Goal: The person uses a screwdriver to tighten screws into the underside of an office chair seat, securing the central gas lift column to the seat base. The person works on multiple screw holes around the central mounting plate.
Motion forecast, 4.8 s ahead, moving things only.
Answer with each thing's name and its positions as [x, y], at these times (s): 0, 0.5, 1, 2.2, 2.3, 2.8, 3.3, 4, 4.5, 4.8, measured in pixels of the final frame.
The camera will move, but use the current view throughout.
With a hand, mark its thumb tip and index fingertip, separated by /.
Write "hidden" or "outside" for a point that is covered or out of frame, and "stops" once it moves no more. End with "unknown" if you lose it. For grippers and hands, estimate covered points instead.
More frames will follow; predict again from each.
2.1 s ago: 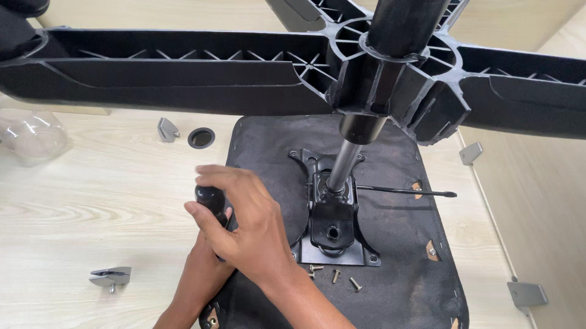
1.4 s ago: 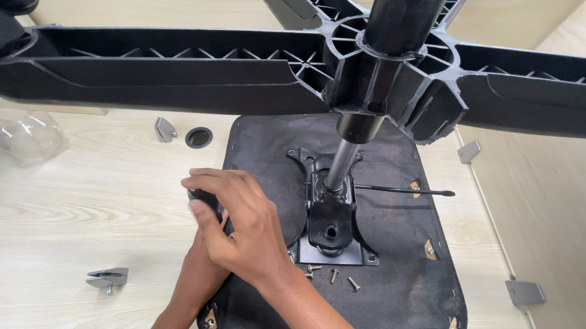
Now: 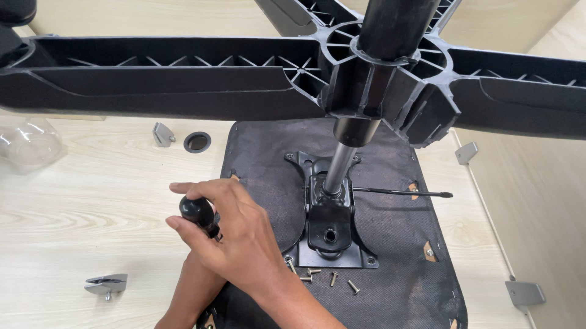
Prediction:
black-handled screwdriver: [202, 216] [200, 218] [203, 217] [206, 214] [209, 205] [209, 205] [210, 202] [212, 200] [217, 205] [209, 208]
left hand: [237, 243]/[233, 222] [237, 240]/[235, 218] [235, 246]/[228, 220] [242, 243]/[235, 221] [243, 247]/[227, 213] [243, 243]/[223, 205] [242, 252]/[229, 209] [244, 252]/[231, 210] [246, 251]/[230, 218] [239, 242]/[231, 224]
right hand: [175, 225]/[194, 204] [170, 224]/[173, 197] [168, 224]/[183, 196] [177, 217]/[188, 197] [187, 210]/[193, 187] [192, 210]/[198, 189] [197, 205]/[196, 188] [200, 205]/[198, 184] [191, 209]/[198, 187] [192, 216]/[190, 188]

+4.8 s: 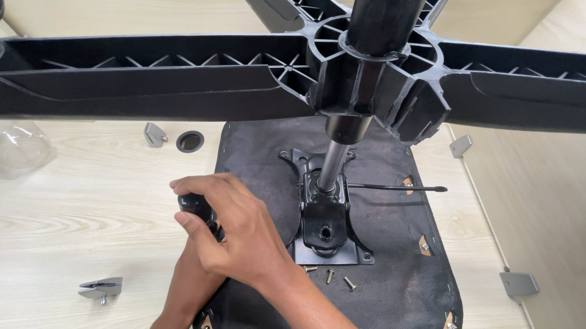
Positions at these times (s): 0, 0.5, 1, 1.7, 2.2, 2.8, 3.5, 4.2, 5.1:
black-handled screwdriver: [201, 211] [246, 178] [279, 163] [254, 143] [253, 156] [249, 150] [204, 149] [222, 143] [214, 143]
silver screw: hidden [219, 247] [267, 241] [270, 250] stops
left hand: [235, 242]/[227, 224] [229, 247]/[218, 248] [265, 250]/[263, 240] [240, 188]/[238, 172] [232, 183]/[219, 165] [229, 184]/[224, 180] [227, 187]/[225, 188] [227, 188]/[221, 184] [226, 188]/[221, 182]
right hand: [183, 219]/[181, 191] [236, 174]/[229, 158] [263, 147]/[270, 128] [234, 142]/[249, 129] [235, 156]/[247, 134] [231, 147]/[242, 129] [186, 154]/[192, 133] [204, 134]/[212, 134] [196, 138]/[216, 163]

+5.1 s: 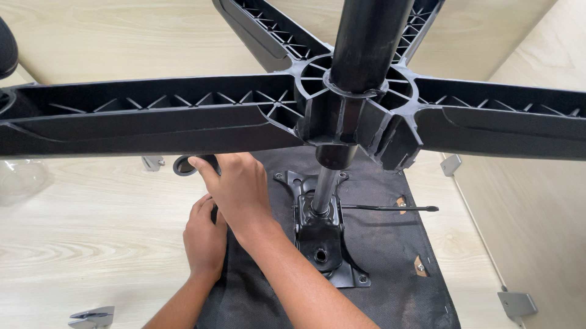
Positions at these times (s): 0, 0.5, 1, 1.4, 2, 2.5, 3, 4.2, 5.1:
black-handled screwdriver: [210, 164] [217, 162] [212, 164] [229, 161] [211, 166] [213, 159] [215, 165] [210, 166] [214, 169]
right hand: [193, 160]/[212, 184] [202, 158]/[211, 164] [194, 165]/[213, 187] [216, 153]/[223, 173] [196, 163]/[206, 161] [208, 155]/[210, 152] [201, 161]/[213, 166] [189, 166]/[210, 157] [200, 160]/[207, 160]

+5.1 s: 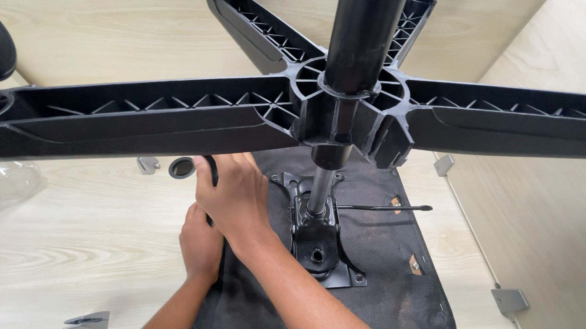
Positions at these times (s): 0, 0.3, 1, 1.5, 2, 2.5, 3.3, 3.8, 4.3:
black-handled screwdriver: [211, 170] [202, 159] [209, 162] [197, 162] [207, 159] [212, 161] [208, 168] [212, 166] [214, 164]
left hand: [225, 214]/[216, 211] [226, 212]/[218, 204] [225, 212]/[216, 205] [224, 210]/[218, 206] [224, 209]/[214, 200] stops
right hand: [198, 160]/[205, 161] [198, 159]/[202, 154] [200, 161]/[209, 156] [197, 169]/[199, 159] [205, 164]/[207, 158] [211, 164]/[216, 158] [193, 169]/[205, 155] [196, 167]/[210, 161] [205, 164]/[211, 152]

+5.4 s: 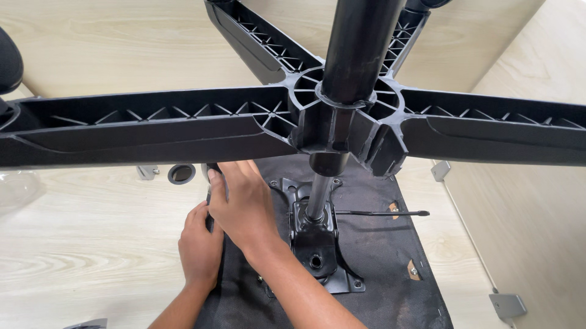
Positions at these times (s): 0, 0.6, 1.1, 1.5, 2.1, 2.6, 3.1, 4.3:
right hand: [211, 173]/[213, 158] [205, 179]/[224, 173] [209, 174]/[213, 160] [190, 181]/[198, 168] [208, 173]/[226, 160] [201, 172]/[216, 167] [201, 167]/[207, 164] [212, 170]/[224, 175]

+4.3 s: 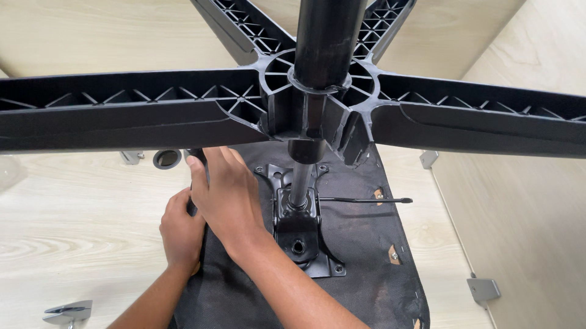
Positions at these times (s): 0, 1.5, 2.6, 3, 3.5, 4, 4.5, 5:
right hand: [190, 157]/[204, 162] [198, 148]/[213, 158] [184, 151]/[197, 147] [180, 153]/[192, 156] [180, 156]/[191, 157] [181, 158]/[198, 155] [181, 154]/[202, 161] [174, 159]/[194, 156]

